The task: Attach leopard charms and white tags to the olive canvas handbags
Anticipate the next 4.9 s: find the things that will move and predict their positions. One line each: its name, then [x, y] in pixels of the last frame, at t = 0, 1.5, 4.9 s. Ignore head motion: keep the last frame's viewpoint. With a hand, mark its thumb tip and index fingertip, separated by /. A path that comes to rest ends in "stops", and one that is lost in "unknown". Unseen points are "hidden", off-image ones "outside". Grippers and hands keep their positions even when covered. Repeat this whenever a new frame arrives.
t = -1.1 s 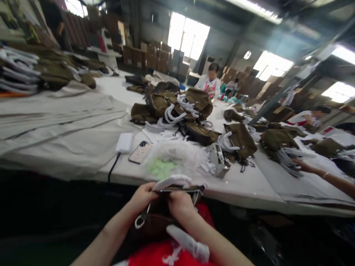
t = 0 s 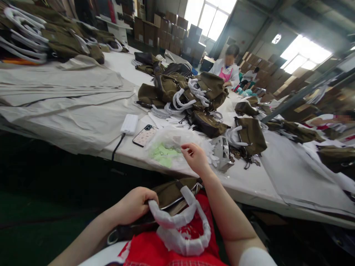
olive canvas handbag with white-wrapped handles: [162, 203] [160, 209] [169, 197]
left hand: [149, 209]/[157, 212] [153, 199]/[157, 200] [166, 192]/[159, 202]
right hand: [183, 152]/[181, 150] [183, 147]/[181, 147] [161, 202]/[157, 203]

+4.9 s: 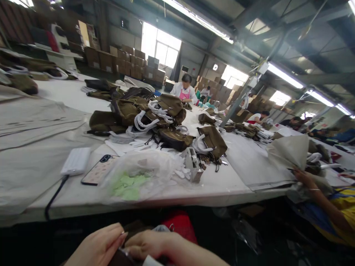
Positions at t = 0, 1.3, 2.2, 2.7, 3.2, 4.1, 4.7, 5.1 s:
olive canvas handbag with white-wrapped handles: [136, 240] [142, 233] [126, 257] [124, 260] [121, 260] [131, 254] [111, 263] outside
left hand: [128, 236]/[120, 255] [123, 231]/[121, 244] [121, 244]/[126, 247] [119, 244]/[125, 248] [117, 241]/[123, 243] [113, 246]/[119, 243] [100, 240]/[102, 250] [99, 241]/[100, 252]
right hand: [125, 253]/[121, 257] [216, 174]/[215, 176] [158, 200]/[161, 204] [159, 195]/[162, 198] [155, 197]/[158, 200] [136, 235]/[140, 237] outside [105, 258]/[107, 264]

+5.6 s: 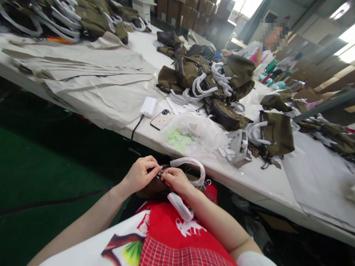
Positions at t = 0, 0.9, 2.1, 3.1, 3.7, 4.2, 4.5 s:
olive canvas handbag with white-wrapped handles: [164, 185] [167, 185] hidden [187, 178] [174, 189] [176, 184] [173, 184]
coiled black strap: hidden hidden hidden [203, 132] [193, 147] [197, 144] [192, 146]
left hand: [160, 168]/[160, 174] [158, 165]/[155, 171] [217, 120]/[216, 117] [208, 144]/[204, 141] [172, 161]/[169, 161] [179, 158]/[177, 163] [175, 159]/[179, 154]
right hand: [162, 177]/[162, 181] [168, 170]/[163, 168] unknown

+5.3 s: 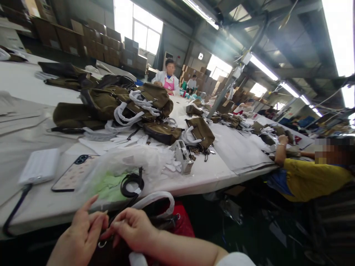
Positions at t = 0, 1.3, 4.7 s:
olive canvas handbag with white-wrapped handles: [130, 242] [113, 257] [103, 240]
coiled black strap: [132, 185] [126, 192] hidden
left hand: [99, 219]/[103, 219] [106, 239]/[105, 250] unknown
right hand: [108, 228]/[111, 228] [104, 246]/[111, 254] [137, 200]/[132, 201]

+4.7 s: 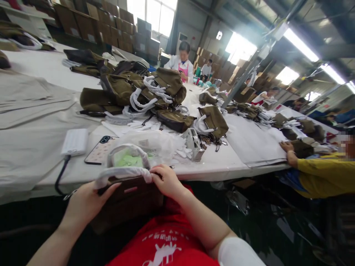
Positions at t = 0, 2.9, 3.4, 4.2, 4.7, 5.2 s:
leopard charm with metal ring: hidden hidden [217, 144] [204, 176] [181, 196] [166, 206]
right hand: [153, 177]/[148, 177] [213, 143]/[215, 142] [214, 148]/[217, 148] [214, 175]/[212, 174] [196, 184]/[195, 184] [191, 182]/[190, 182]

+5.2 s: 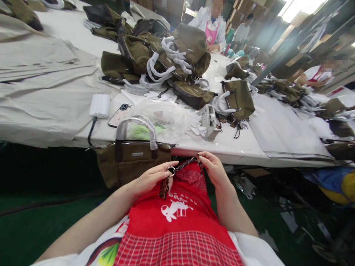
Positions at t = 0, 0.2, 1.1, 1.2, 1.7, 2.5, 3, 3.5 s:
leopard charm with metal ring: [172, 171] [169, 175] [173, 170] [172, 171] [170, 172] [172, 169] [172, 165] [171, 150]
left hand: [171, 172]/[177, 162] [171, 169]/[174, 155] [173, 171]/[176, 170] [173, 172]/[176, 172] [174, 171]/[176, 172] [168, 161]/[170, 159] [173, 163]/[171, 167] [152, 143]/[149, 138]
right hand: [200, 156]/[198, 156] [199, 155]/[198, 151] [177, 165]/[180, 169] [177, 165]/[179, 168] [177, 165]/[175, 161] [177, 168]/[176, 171] [177, 164]/[174, 172] [178, 154]/[179, 164]

